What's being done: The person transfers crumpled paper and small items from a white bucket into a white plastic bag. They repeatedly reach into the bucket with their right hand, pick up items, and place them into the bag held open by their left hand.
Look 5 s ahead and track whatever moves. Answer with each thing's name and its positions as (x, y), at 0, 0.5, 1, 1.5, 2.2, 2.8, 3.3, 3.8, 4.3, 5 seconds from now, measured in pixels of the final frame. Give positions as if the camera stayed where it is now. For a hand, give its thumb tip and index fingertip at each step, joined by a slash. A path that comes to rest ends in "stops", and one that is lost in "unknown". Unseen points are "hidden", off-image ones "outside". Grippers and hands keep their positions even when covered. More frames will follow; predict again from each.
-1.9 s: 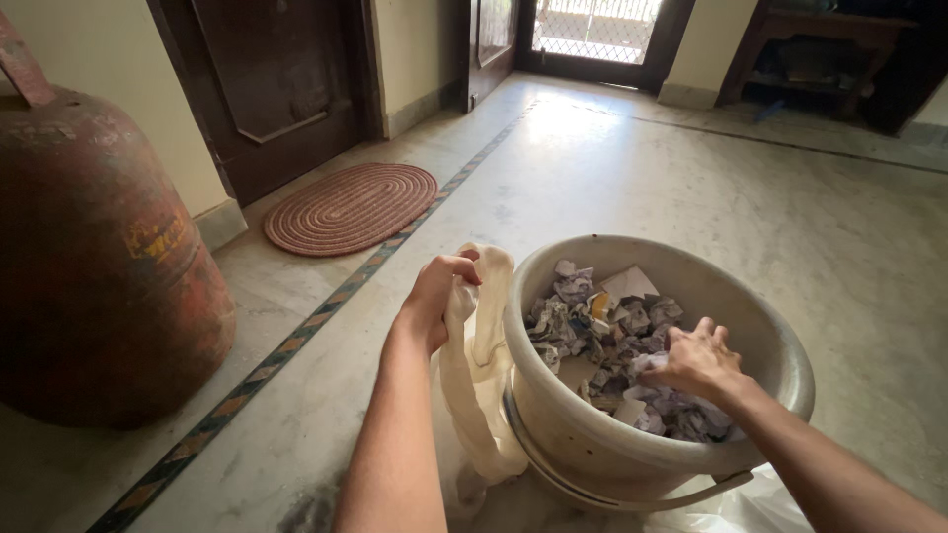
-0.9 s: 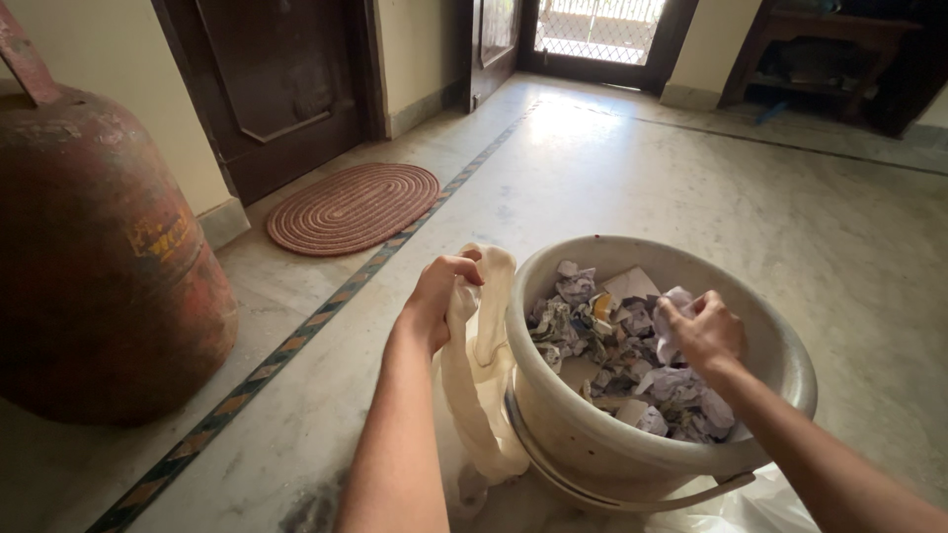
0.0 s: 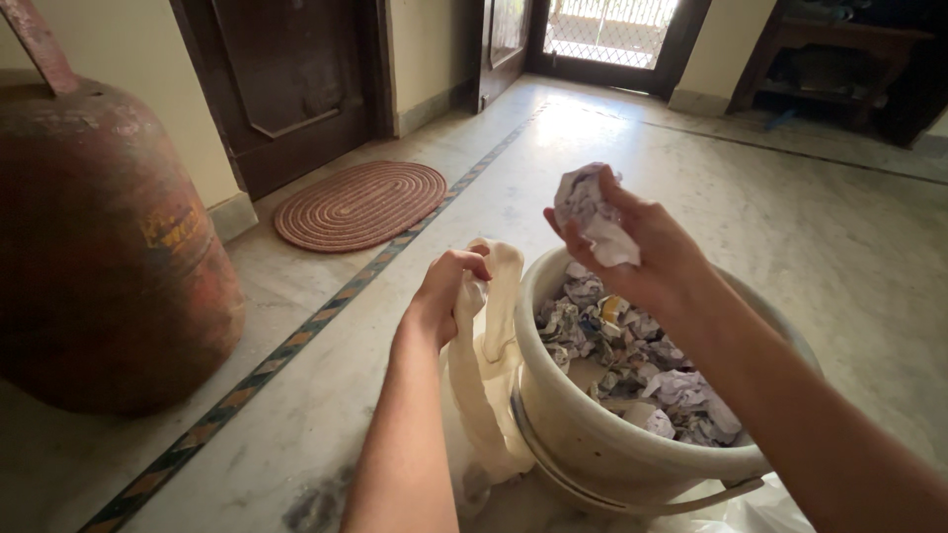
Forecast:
white plastic bag: (487, 367) (480, 371) (477, 375) (475, 385) (465, 377) (439, 369) (423, 343) (423, 338) (410, 396) (435, 401)
large crumpled white paper: (594, 212) (514, 268) (485, 357) (478, 324) hidden hidden hidden hidden hidden hidden
left hand: (482, 271)/(493, 251) (472, 266)/(487, 255) (470, 270)/(478, 251) (474, 275)/(478, 263) (458, 277)/(468, 263) (395, 269)/(414, 239) (354, 234)/(365, 209) (361, 233)/(372, 195) (340, 306)/(391, 275) (400, 300)/(449, 273)
right hand: (609, 171)/(577, 184) (513, 232)/(495, 260) (465, 357)/(488, 350) (475, 309)/(457, 316) (425, 395)/(430, 382) (502, 326)/(492, 302) (449, 301)/(470, 246) (501, 238)/(503, 229) (517, 300)/(511, 292) (556, 345)/(570, 297)

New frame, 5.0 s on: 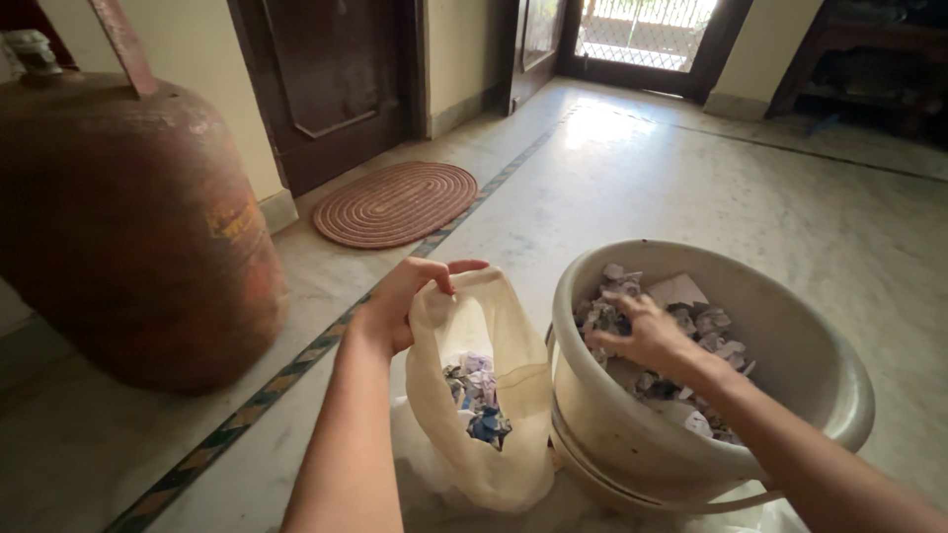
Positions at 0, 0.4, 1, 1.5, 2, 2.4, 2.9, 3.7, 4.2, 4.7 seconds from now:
white plastic bag: (477, 388) (506, 375) (520, 374) (521, 377) (516, 375) (514, 375) (514, 380) (523, 379) (522, 375) (516, 383)
small crumpled newspaper scrap: hidden hidden hidden hidden hidden hidden hidden (635, 309) (599, 268) (502, 346)
left hand: (446, 290)/(492, 267) (482, 269)/(517, 246) (507, 274)/(540, 252) (507, 275)/(540, 253) (503, 277)/(535, 253) (500, 278)/(533, 253) (500, 280)/(532, 256) (505, 280)/(535, 257) (499, 278)/(530, 255) (504, 278)/(540, 257)
right hand: (591, 342)/(606, 295) (605, 384)/(616, 311) (599, 396)/(608, 346) (606, 345)/(624, 316) (581, 363)/(586, 303) (587, 355)/(608, 330) (600, 362)/(618, 346) (633, 327)/(637, 298) (593, 256)/(586, 253) (494, 357)/(504, 344)

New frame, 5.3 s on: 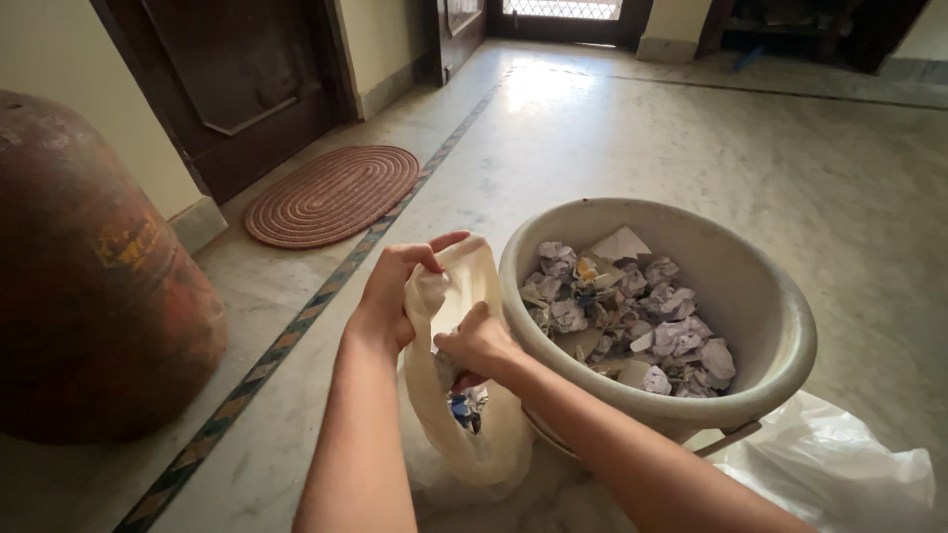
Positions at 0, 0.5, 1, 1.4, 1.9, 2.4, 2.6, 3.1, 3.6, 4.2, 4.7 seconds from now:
right hand: (438, 337)/(476, 321) (455, 357)/(459, 341) (555, 247)/(543, 263) (591, 305)/(622, 272) (579, 337)/(598, 270) (573, 332)/(591, 288) (578, 326)/(606, 268) (580, 337)/(595, 285) (552, 334)/(553, 300) (564, 326)/(578, 281) (589, 336)/(583, 317)

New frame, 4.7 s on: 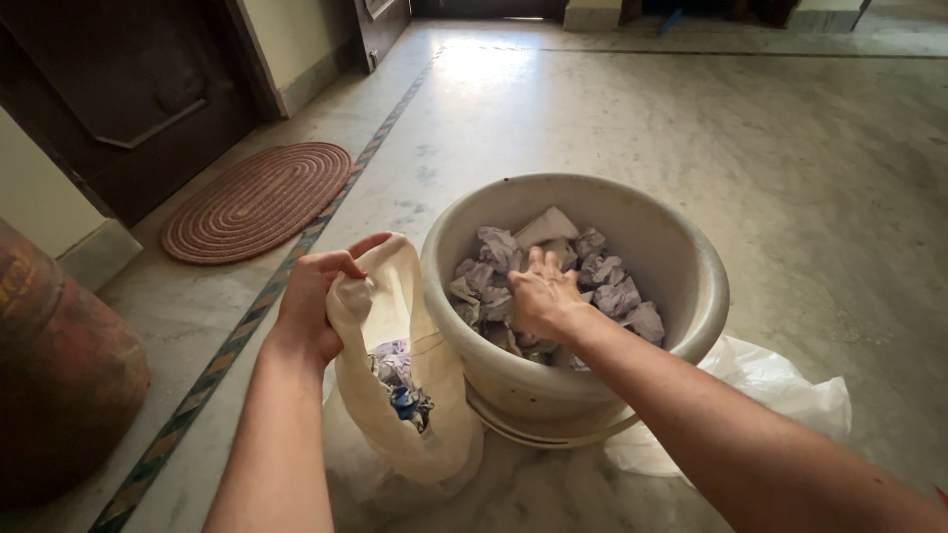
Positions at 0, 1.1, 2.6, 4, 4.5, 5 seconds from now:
crumpled newspaper wad: hidden (383, 238) (372, 324) (389, 361) stops
right hand: (529, 315)/(522, 296) (388, 203)/(381, 229) (362, 328)/(373, 311) (499, 241)/(513, 224) (539, 324)/(572, 257) (571, 350)/(595, 312)

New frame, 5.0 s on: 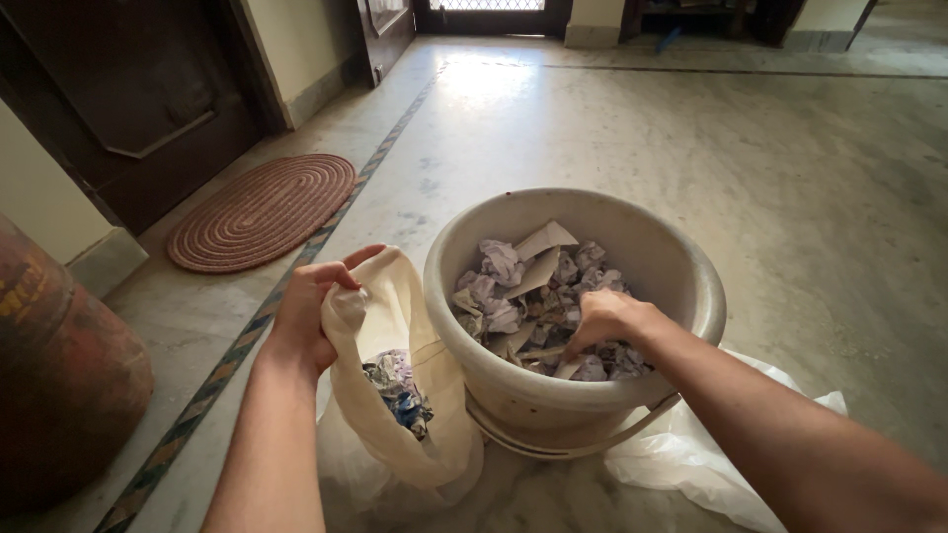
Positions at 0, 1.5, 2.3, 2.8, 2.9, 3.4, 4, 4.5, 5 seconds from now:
white plastic bag: (400, 373) (400, 376) (400, 376) (400, 377) (399, 377) (401, 386) (395, 389) stops
crumpled white paper ball: hidden (575, 264) (578, 254) (519, 236) (494, 236) (387, 362) (378, 356) (384, 337) (387, 375)
right hand: (570, 363)/(593, 325) (576, 280)/(594, 247) (579, 271)/(577, 234) (507, 203)/(504, 224) (479, 203)/(475, 218) (345, 355)/(346, 372) (352, 336)/(349, 342) (384, 298)/(373, 313) (369, 339)/(372, 342)

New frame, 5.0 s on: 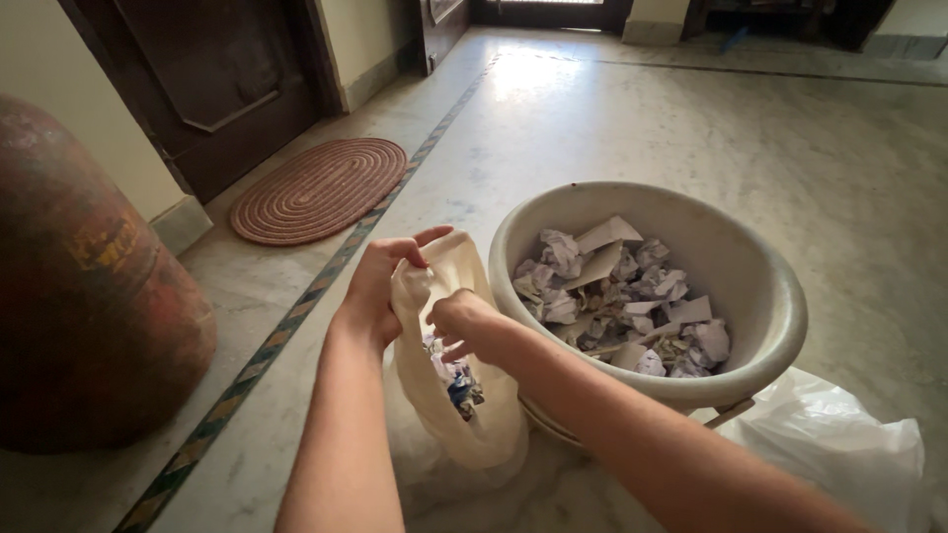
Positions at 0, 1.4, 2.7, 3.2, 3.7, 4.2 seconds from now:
left hand: (416, 260)/(453, 228) (442, 262)/(476, 235) (439, 261)/(469, 236) (439, 261)/(470, 236) (439, 258)/(471, 234) (430, 257)/(463, 231)
right hand: (427, 317)/(427, 321) (568, 342)/(566, 266) (601, 324)/(610, 295) (611, 323)/(612, 299) (587, 294)/(595, 274) (640, 257)/(632, 245)

